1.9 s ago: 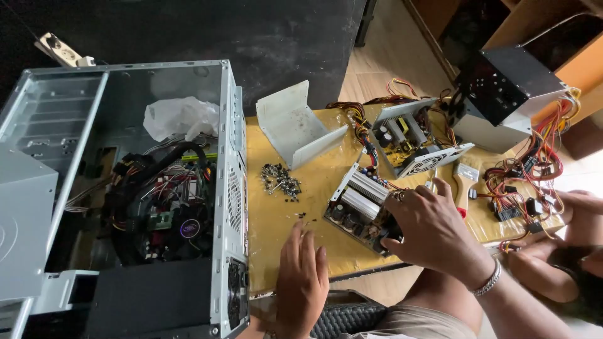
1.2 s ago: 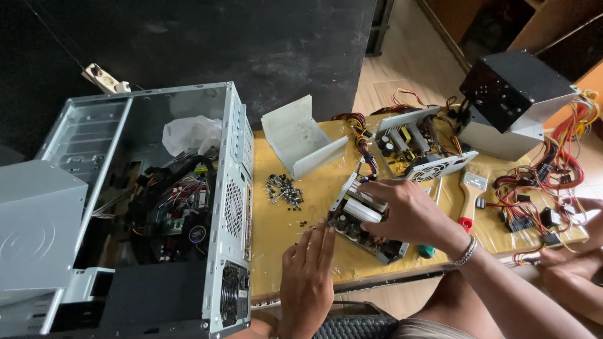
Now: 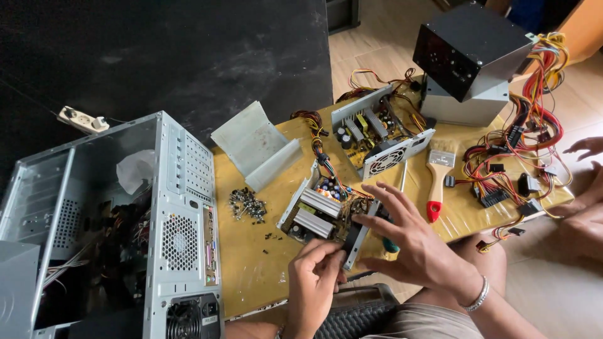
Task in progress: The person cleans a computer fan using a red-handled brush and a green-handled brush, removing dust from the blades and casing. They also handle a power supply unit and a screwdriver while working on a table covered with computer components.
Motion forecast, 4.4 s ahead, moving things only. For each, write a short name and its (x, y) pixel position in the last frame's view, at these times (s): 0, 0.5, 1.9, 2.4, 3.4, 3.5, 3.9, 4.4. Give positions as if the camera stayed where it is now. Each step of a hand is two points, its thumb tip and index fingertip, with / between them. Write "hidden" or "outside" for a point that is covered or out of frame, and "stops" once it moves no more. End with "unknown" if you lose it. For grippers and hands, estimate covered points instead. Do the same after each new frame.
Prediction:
open power supply with silver heatsinks: (325, 218) (327, 216) (320, 216) (305, 212) stops
black computer fan: (352, 237) (354, 230) (426, 188) (408, 227) (401, 216) stops
paintbrush with red-tipped wooden handle: (438, 177) (438, 177) (438, 177) (438, 177) (457, 174) (473, 179) (469, 206) (504, 224)
left hand: (342, 252)/(348, 251) (337, 243)/(343, 248) (342, 261)/(339, 261) (415, 284)/(404, 195) (380, 205)/(405, 194) (383, 203)/(406, 193) (389, 194)/(392, 192) (366, 210)/(397, 201)
right hand: (357, 263)/(352, 218) (344, 270)/(362, 214) (437, 201)/(434, 180) (396, 256)/(426, 215) (469, 205)/(464, 196) (498, 203)/(490, 190) (471, 196)/(486, 191) (453, 216)/(472, 207)

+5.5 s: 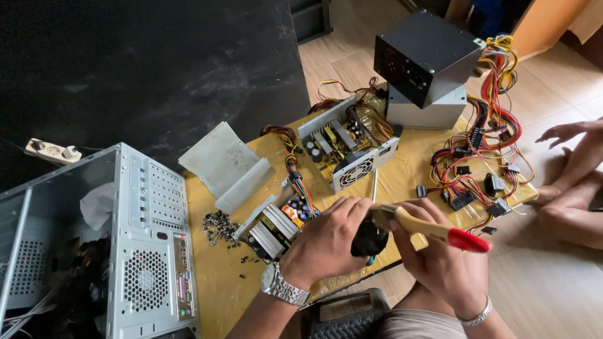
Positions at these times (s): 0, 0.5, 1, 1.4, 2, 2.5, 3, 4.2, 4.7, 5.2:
black computer fan: (369, 235) (373, 236) (362, 201) (372, 212) (375, 231) (344, 203) (340, 185) (338, 174) (324, 179) (311, 182)
paintbrush with red-tipped wooden handle: (422, 226) (423, 222) (399, 220) (397, 227) stops
left hand: (370, 253)/(372, 205) (369, 264)/(378, 213) (379, 232)/(362, 179) (380, 249)/(367, 188) (370, 264)/(374, 206) (372, 234)/(328, 163) (350, 203)/(329, 166) (333, 158)/(332, 141) (310, 160)/(319, 140) (300, 153)/(323, 145)
right hand: (396, 223)/(398, 212) (408, 207)/(407, 190) (410, 204)/(397, 189) (407, 206)/(394, 197) (386, 214)/(392, 212) (375, 215)/(362, 185) (348, 179)/(325, 168) (348, 161)/(330, 141) (330, 163)/(327, 146) (327, 179)/(317, 165)

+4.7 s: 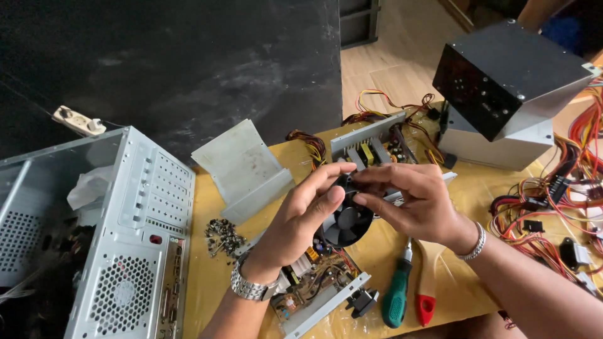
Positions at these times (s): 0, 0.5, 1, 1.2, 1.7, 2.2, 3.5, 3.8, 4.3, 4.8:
black computer fan: (346, 217) (329, 218) (329, 214) (327, 215) (327, 214) (331, 214) (325, 209) (328, 210) stops
left hand: (333, 192)/(348, 164) (322, 180)/(351, 172) (318, 177)/(350, 177) (321, 178)/(352, 186) (323, 178)/(354, 188) (326, 178)/(355, 186) (319, 175)/(342, 181) (318, 174)/(343, 180) (316, 172)/(345, 182) (323, 180)/(353, 183)
right hand: (357, 197)/(356, 176) (351, 219)/(340, 199) (363, 230)/(358, 206) (356, 228)/(345, 198) (355, 229)/(342, 200) (365, 238)/(385, 234) (378, 229)/(388, 226) (356, 216)/(341, 196) (367, 212)/(351, 190) (379, 190)/(357, 175)

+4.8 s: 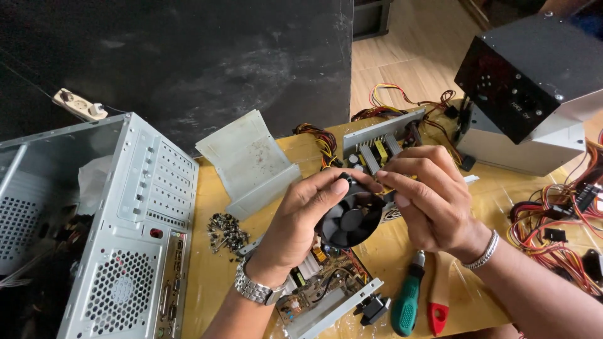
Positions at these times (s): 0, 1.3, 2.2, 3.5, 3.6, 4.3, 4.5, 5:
left hand: (347, 181)/(376, 185) (341, 179)/(361, 179) (343, 178)/(362, 179) (346, 180)/(365, 179) (348, 180)/(364, 181) (342, 182)/(358, 180) (345, 181)/(362, 183) (348, 181)/(365, 184)
right hand: (405, 193)/(380, 176) (410, 164)/(416, 173) (379, 232)/(365, 204) (410, 199)/(412, 202) (411, 200)/(412, 202) (384, 244)/(402, 231) (383, 242)/(381, 218) (381, 245)/(398, 232)

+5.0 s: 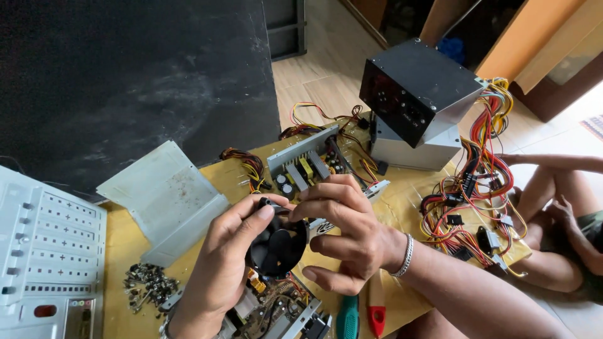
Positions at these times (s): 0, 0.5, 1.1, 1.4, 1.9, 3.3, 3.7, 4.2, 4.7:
black computer fan: (277, 241) (274, 244) (267, 242) (259, 248) (238, 257) (278, 252) (269, 262) (278, 260) (265, 274)
paintbrush with red-tipped wooden handle: (365, 282) (365, 282) (365, 282) (365, 282) (365, 282) (428, 306) (471, 256) (384, 233) (372, 252)
left hand: (270, 206)/(289, 206) (271, 206)/(291, 207) (260, 206)/(282, 206) (257, 207)/(263, 227) (239, 218)/(215, 242) (267, 234)/(288, 200) (276, 224)/(267, 247) (278, 219)/(292, 227) (271, 219)/(267, 252)
right hand: (307, 268)/(323, 250) (302, 266)/(287, 235) (314, 242)/(311, 220) (302, 247)/(304, 224) (350, 289)/(336, 274) (448, 328)/(460, 315) (415, 248)/(415, 227) (321, 238)/(329, 250) (308, 256)/(309, 241)

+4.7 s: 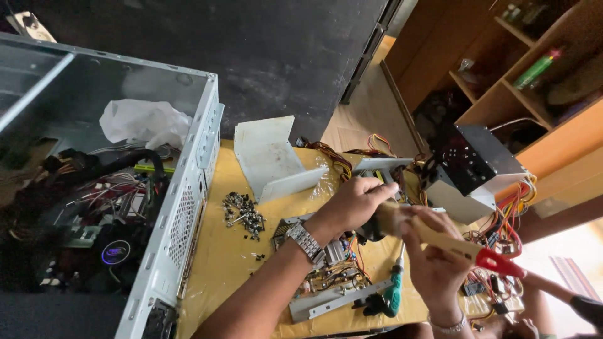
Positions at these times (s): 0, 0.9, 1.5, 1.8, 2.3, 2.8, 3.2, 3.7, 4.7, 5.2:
black computer fan: (372, 224) (405, 214) (399, 211) (397, 211) (393, 207) (397, 207) (391, 207) (394, 208) stops
paintbrush with red-tipped wooden handle: (443, 241) (451, 152) (457, 197) (447, 199) (458, 176) (446, 212) (433, 181) (423, 179) (437, 189) (435, 181)
left hand: (397, 187)/(379, 209) (426, 192)/(418, 202) (408, 172)/(406, 189) (411, 177)/(407, 190) (401, 176)/(401, 178) (407, 174)/(405, 181) (402, 175)/(400, 183) (401, 168)/(405, 182) stops
right hand: (405, 224)/(412, 213) (440, 140)/(439, 128) (438, 186)/(431, 180) (427, 191)/(421, 190) (441, 173)/(428, 174) (432, 222)/(436, 233) (416, 184)/(410, 185) (407, 184)/(404, 186) (421, 196)/(411, 193) (419, 174)/(435, 198)

